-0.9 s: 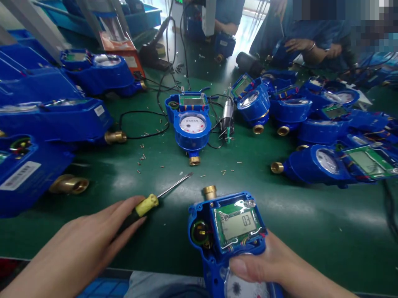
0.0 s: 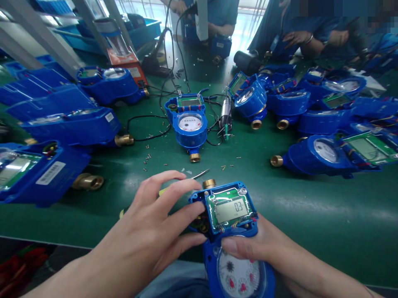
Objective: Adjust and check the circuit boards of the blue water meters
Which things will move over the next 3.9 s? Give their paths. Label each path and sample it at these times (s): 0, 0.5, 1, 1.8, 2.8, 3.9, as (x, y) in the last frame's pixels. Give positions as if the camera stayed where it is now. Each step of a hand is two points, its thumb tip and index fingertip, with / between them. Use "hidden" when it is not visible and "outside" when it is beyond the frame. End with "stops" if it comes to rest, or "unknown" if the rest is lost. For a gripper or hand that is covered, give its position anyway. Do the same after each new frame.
blue water meter with circuit board: (231, 238) (231, 243) (233, 247) (240, 251) (229, 258) (240, 236)
left hand: (196, 226)/(205, 208) (184, 218)/(204, 216) (175, 214)/(193, 209) (207, 235)/(199, 225) (178, 218)/(188, 211) (200, 230)/(203, 216)
right hand: (230, 252)/(212, 199) (227, 249)/(212, 200) (225, 250)/(211, 205) (228, 251)/(213, 214) (224, 244)/(249, 186) (217, 228)/(210, 182)

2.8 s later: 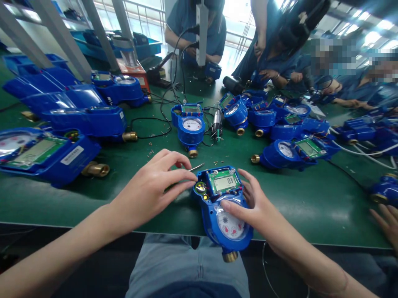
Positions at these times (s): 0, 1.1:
blue water meter with circuit board: (225, 209) (231, 199)
left hand: (192, 181)/(197, 179) (204, 196)/(205, 190)
right hand: (222, 198)/(236, 170) (216, 194)/(211, 163)

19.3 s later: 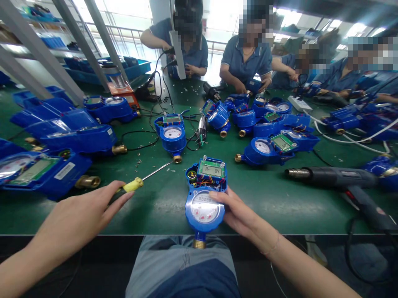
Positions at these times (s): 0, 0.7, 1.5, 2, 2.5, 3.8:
yellow and black screwdriver: (132, 186) (141, 188) stops
blue water meter with circuit board: (206, 195) (210, 196) (199, 202) (195, 205) (198, 203) (216, 187)
left hand: (126, 194)/(120, 187) (189, 171)/(187, 155) (183, 191)/(172, 162) (172, 184)/(166, 155) (175, 185)/(169, 156) (206, 179)/(202, 172)

